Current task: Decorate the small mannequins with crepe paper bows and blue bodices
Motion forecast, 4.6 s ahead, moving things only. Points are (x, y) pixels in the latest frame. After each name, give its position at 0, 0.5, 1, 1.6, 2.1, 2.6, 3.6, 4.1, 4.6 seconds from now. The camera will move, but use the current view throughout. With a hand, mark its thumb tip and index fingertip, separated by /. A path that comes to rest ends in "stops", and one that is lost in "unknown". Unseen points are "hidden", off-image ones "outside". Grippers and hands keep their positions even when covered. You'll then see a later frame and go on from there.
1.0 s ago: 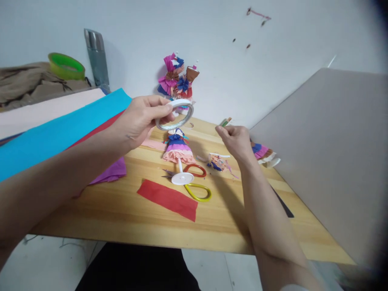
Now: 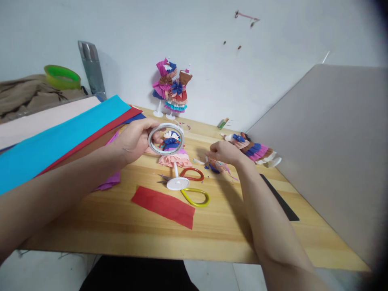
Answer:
white tape roll: (166, 139) (164, 135) (157, 127) (158, 129) (162, 131) (163, 131) (164, 131) (162, 128) (164, 132)
left hand: (162, 123)/(159, 130) (159, 120)/(156, 126) (155, 113)/(151, 120) (155, 114)/(150, 122) (161, 117)/(157, 121) (163, 117)/(160, 121) (160, 118)/(160, 122) (158, 115)/(161, 117) (162, 118)/(162, 119)
right hand: (209, 154)/(214, 159) (194, 166)/(202, 171) (153, 184)/(159, 180) (188, 148)/(194, 150) (213, 140)/(211, 144) (211, 151)/(199, 151) unknown

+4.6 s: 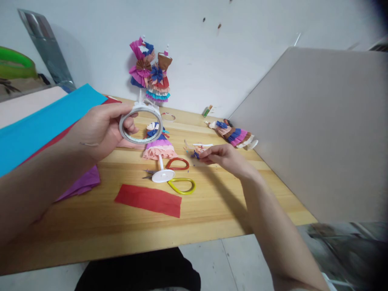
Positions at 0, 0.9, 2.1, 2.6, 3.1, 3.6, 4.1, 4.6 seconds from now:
white tape roll: (141, 125) (140, 126) (153, 133) (157, 114) (156, 120) (155, 126) (159, 121) (154, 110)
left hand: (136, 110)/(136, 111) (137, 111)/(134, 114) (152, 124)/(147, 134) (139, 104)/(138, 116) (150, 117)/(149, 131) (151, 129)/(149, 133) (154, 122)/(149, 132) (148, 126)/(150, 135)
right hand: (201, 159)/(198, 159) (222, 165)/(212, 165) (175, 106)/(161, 115) (169, 114)/(165, 123) (168, 119)/(164, 128) (165, 122)/(162, 131) (169, 110)/(161, 127) (168, 132)/(154, 118)

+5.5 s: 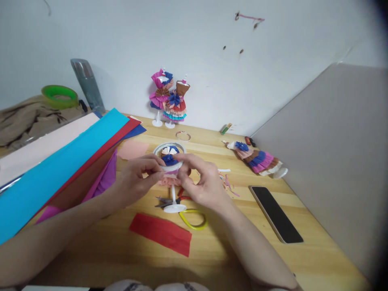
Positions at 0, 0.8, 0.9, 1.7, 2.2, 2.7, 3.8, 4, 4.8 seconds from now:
white tape roll: (169, 157) (168, 154) (167, 150) (138, 110) (143, 111) (141, 112) (174, 151) (175, 151) (167, 137)
red and yellow scissors: (187, 209) (187, 209) (187, 209) (187, 209) (189, 210) (199, 220) (198, 188) (199, 189) (214, 228)
left hand: (164, 172)/(163, 181) (155, 162)/(147, 171) (147, 155)/(138, 163) (120, 128)/(117, 135) (122, 129)/(119, 137) (122, 132)/(117, 138) (156, 162)/(150, 169) (157, 163)/(152, 171) (146, 150)/(147, 157)
right hand: (183, 175)/(172, 162) (205, 152)/(207, 157) (210, 148)/(212, 152) (199, 226)/(198, 234) (200, 212)/(184, 197) (214, 232)/(195, 209) (206, 169)/(174, 183) (204, 172)/(176, 185) (219, 229)/(206, 216)

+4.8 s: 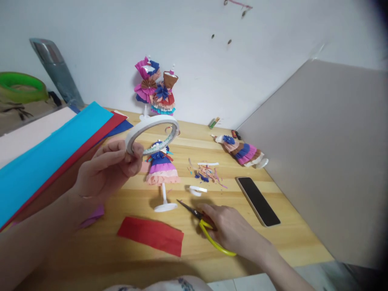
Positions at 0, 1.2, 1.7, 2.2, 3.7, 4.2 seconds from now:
white tape roll: (152, 135) (153, 136) (155, 136) (156, 139) (166, 157) (173, 166)
short piece of white tape: (197, 190) (205, 168) hidden hidden hidden hidden
left hand: (128, 152)/(129, 160) (132, 151)/(131, 158) (133, 151)/(134, 158) (136, 151)/(136, 158) (156, 167)/(150, 178) (159, 173)/(156, 182)
right hand: (209, 223)/(196, 211) (211, 171)/(208, 173) (205, 175)/(200, 174) (176, 193)/(175, 197) (203, 165)/(205, 157) (201, 148)/(181, 168)

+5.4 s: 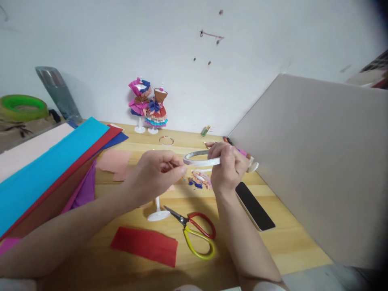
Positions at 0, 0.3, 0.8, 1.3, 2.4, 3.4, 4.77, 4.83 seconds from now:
white tape roll: (202, 158) (198, 160) (202, 162) (191, 160) (184, 162) (179, 167) (155, 149) (155, 148)
red crepe paper strip: (145, 246) (145, 246) (145, 246) (145, 246) (145, 246) (145, 246) (128, 243) (127, 243)
left hand: (184, 169)/(184, 173) (182, 172)/(184, 175) (167, 162)/(167, 164) (167, 163)/(170, 162) (168, 168)/(166, 174) (169, 176)/(169, 184) (148, 158)/(149, 164) (148, 157)/(149, 163)
right hand: (228, 145)/(213, 161) (221, 150)/(207, 165) (234, 143)/(214, 163) (213, 152)/(200, 165) (198, 158)/(191, 172) (214, 147)/(182, 163) (148, 247)/(144, 250) (148, 247)/(144, 249)

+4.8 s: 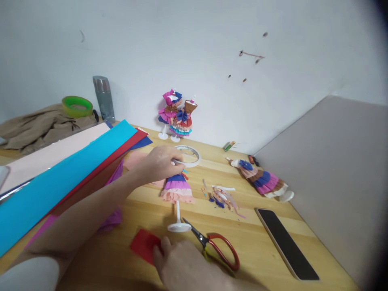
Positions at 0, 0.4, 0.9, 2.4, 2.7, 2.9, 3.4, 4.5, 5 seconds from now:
white tape roll: (186, 156) (184, 155) (186, 155) (199, 164) stops
red crepe paper strip: (146, 246) (142, 257) (151, 270) hidden hidden (181, 241) (184, 241) (187, 192) (166, 159)
left hand: (179, 164)/(179, 170) (179, 163)/(180, 168) (181, 163)/(182, 167) (193, 164)/(194, 164) (195, 166)/(192, 166) (195, 168)/(192, 168) (190, 163)/(193, 168) (194, 162)/(196, 170) (171, 125)/(170, 133)
right hand: (167, 257)/(162, 258) (153, 262)/(159, 261) (166, 284)/(178, 280) unknown

